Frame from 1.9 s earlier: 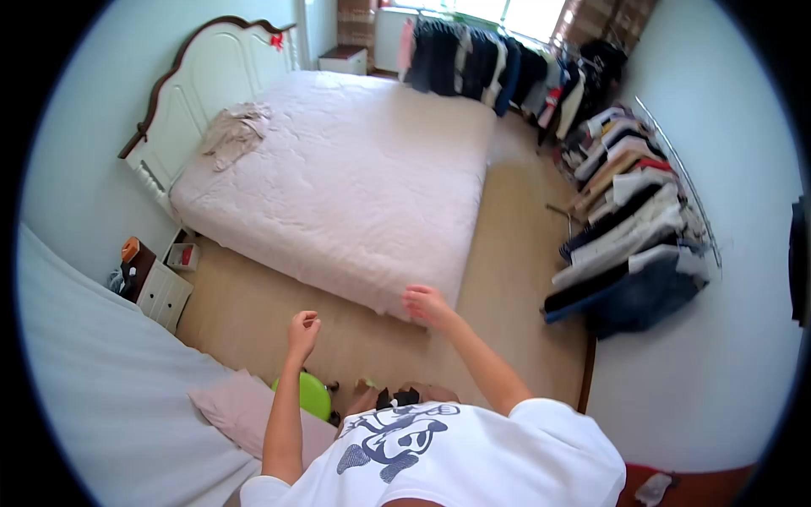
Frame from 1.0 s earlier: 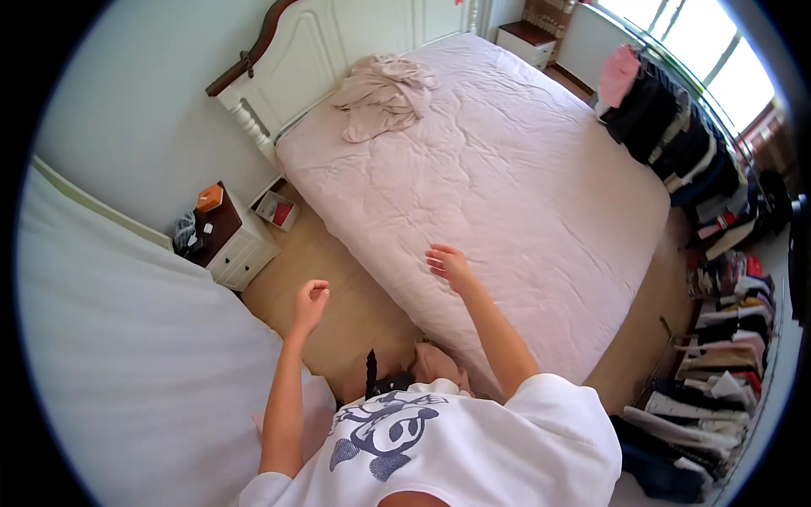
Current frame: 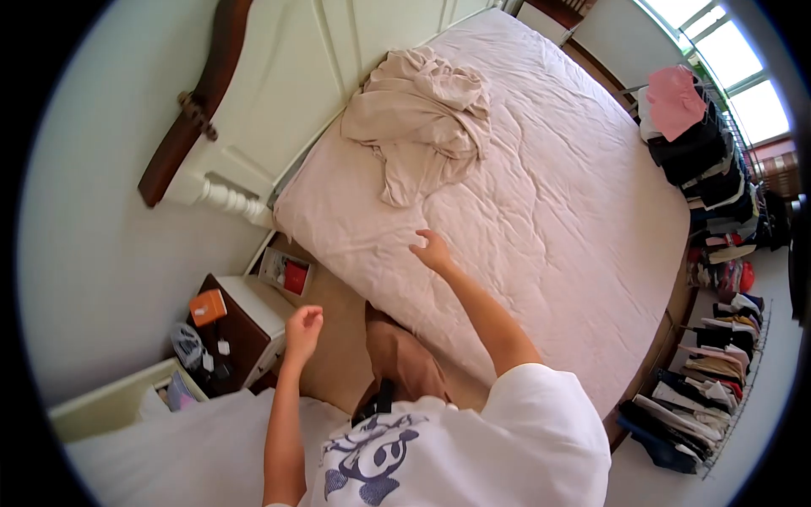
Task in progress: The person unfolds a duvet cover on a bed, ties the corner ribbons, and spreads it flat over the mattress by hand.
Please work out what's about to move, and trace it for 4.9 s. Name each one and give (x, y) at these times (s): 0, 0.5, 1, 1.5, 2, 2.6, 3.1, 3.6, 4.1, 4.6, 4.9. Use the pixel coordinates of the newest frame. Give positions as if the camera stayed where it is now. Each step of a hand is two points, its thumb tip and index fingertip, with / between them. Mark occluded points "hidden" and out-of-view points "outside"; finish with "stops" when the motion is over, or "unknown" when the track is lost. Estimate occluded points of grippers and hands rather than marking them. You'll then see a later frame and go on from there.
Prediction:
pale pink duvet cover: (421, 118) (409, 108) (418, 115) (425, 183) (455, 378) (624, 382) (608, 357) (631, 399) (618, 373) (607, 361) (618, 387)
left hand: (320, 316)/(320, 311) (316, 240)/(317, 238) (332, 246)/(334, 245) (352, 254)/(353, 258) (411, 323)/(430, 326) (712, 324)/(722, 306) (565, 378)/(569, 370) (603, 352)/(602, 350) (677, 322)/(675, 336) (650, 287)/(652, 272) (618, 343)/(631, 333)
right hand: (411, 247)/(419, 228) (384, 147)/(389, 120) (412, 158)/(412, 156) (426, 256)/(422, 253) (507, 448)/(512, 442) (640, 444)/(640, 440) (620, 413)/(618, 407) (692, 466)/(696, 460) (645, 394)/(662, 384) (624, 389)/(624, 383) (678, 418)/(675, 412)

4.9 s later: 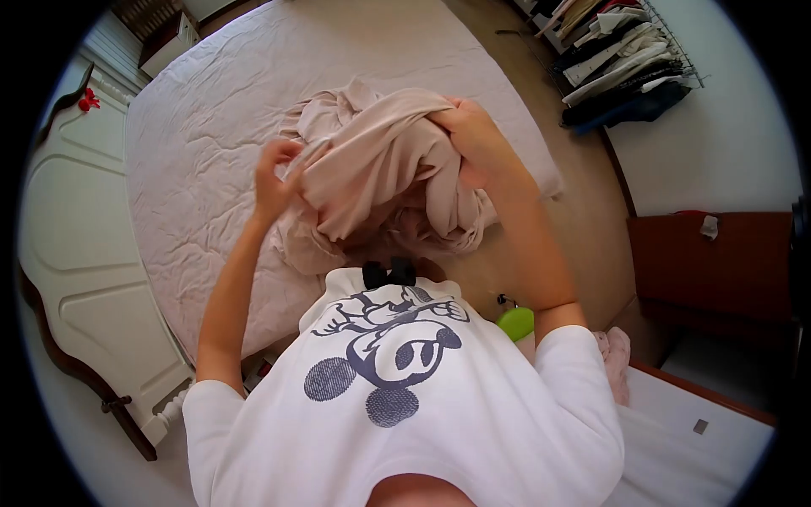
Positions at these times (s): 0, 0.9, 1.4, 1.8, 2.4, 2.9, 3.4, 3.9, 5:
pale pink duvet cover: (380, 171) (375, 152) (393, 139) (384, 151) (369, 162) (382, 156) (389, 151) (364, 116) (367, 132)
left hand: (299, 169)/(295, 148) (317, 223)/(315, 216) (341, 214)/(341, 212) (314, 260)/(314, 252) (278, 266)/(261, 259) (309, 223)/(300, 214) (330, 222)/(337, 223) (252, 165)/(272, 151) (270, 186)/(285, 177)
right hand: (422, 101)/(406, 106) (413, 165)/(415, 161) (374, 210)/(363, 193) (406, 211)/(403, 210) (444, 211)/(439, 209) (526, 182)/(523, 178) (512, 154)/(511, 160) (317, 133)/(317, 116) (320, 182)/(320, 161)

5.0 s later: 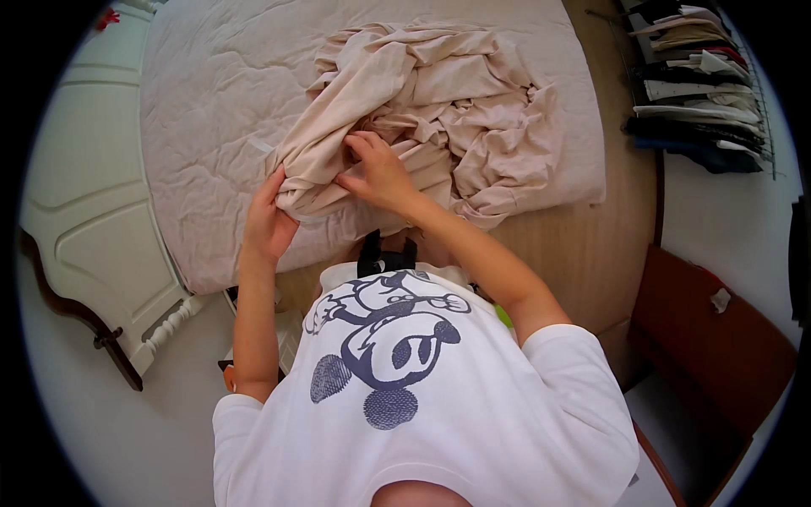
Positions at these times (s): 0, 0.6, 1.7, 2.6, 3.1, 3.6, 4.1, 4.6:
pale pink duvet cover: (418, 117) (398, 216) (424, 193) (432, 180) (436, 193) (435, 190) (386, 163) (381, 151)
left hand: (279, 168)/(301, 154) (296, 246)/(291, 208) (362, 215)/(372, 224) (327, 192)/(318, 181) (304, 233)/(323, 228) (178, 294)/(201, 286) (107, 326)/(111, 317) (256, 197)/(220, 170)
right hand: (345, 168)/(349, 141) (373, 160)/(366, 179) (429, 199)/(438, 189) (427, 194)/(414, 192) (428, 196)/(424, 189) (389, 193)/(390, 165) (349, 181)/(346, 170) (261, 158)/(263, 149)

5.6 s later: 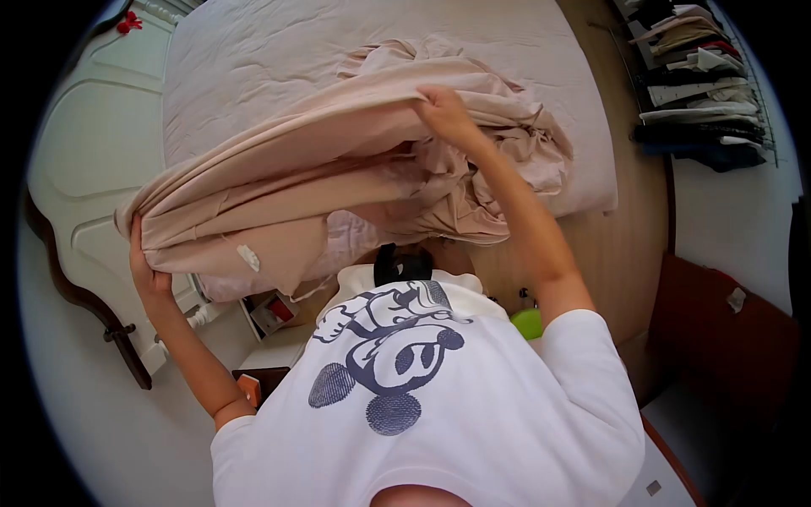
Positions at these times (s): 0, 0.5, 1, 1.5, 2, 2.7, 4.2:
pale pink duvet cover: (374, 158) (318, 185) (402, 154) (373, 173) (336, 160) (399, 167) (405, 171)
left hand: (136, 218)/(150, 203) (215, 166)/(184, 148) (283, 154)/(291, 150) (113, 199)/(116, 185) (358, 167)/(332, 141) (247, 170)/(263, 159) (272, 181)/(288, 165)
right hand: (411, 98)/(406, 97) (273, 85)/(281, 92) (382, 186)/(396, 153) (422, 92)/(422, 105) (267, 38)/(264, 53) (399, 160)/(401, 138) (372, 167)/(375, 141)

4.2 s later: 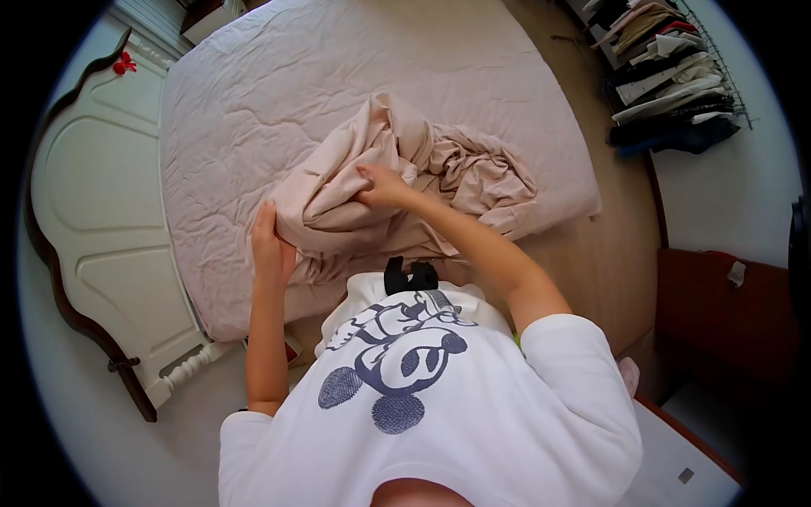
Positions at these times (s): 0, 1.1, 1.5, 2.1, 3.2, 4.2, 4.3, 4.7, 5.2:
pale pink duvet cover: (387, 190) (388, 200) (408, 195) (398, 208) (365, 201) (360, 185) (356, 182) (313, 187) (308, 146)
left hand: (268, 203)/(282, 189) (325, 167)/(339, 168) (331, 165)/(347, 163) (370, 207)/(366, 192) (76, 268)/(77, 249) (259, 173)/(265, 170) (238, 174)/(243, 167) (103, 222)/(110, 203) (123, 173)/(114, 168)
right hand: (358, 192)/(359, 168) (392, 113)/(396, 100) (384, 195)/(385, 177) (370, 190)/(360, 202) (377, 203)/(384, 165) (302, 116)/(301, 96) (344, 151)/(346, 113) (384, 147)/(379, 139) outside

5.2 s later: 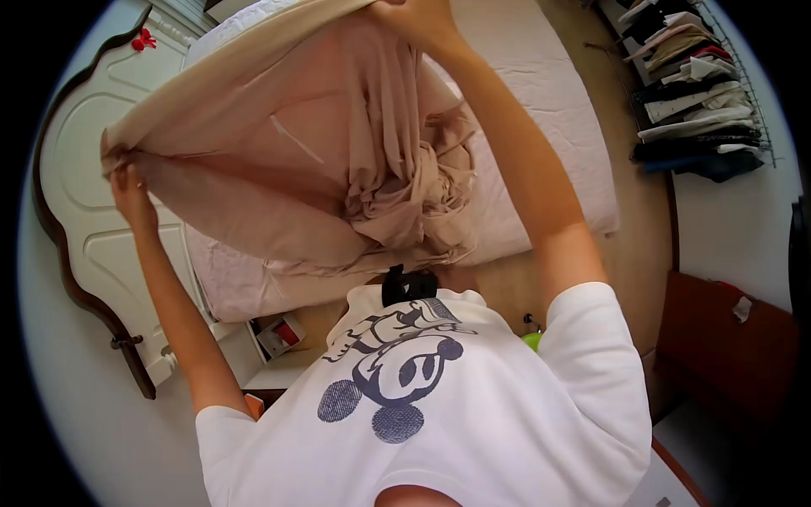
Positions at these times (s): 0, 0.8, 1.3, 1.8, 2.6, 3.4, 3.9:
pale pink duvet cover: (323, 152) (366, 150) (385, 165) (407, 154) (485, 157) (416, 172) (412, 181)
left hand: (132, 166)/(123, 160) (367, 189)/(364, 188) (440, 247)/(438, 246) (425, 184)/(430, 163) (381, 148)/(389, 138) (427, 192)/(421, 190) (434, 206)/(433, 207)
right hand: outside (396, 182)/(392, 186) (537, 276)/(537, 276) (451, 189)/(453, 185) (615, 196)/(608, 194) (457, 203)/(457, 202) (451, 226)/(455, 216)

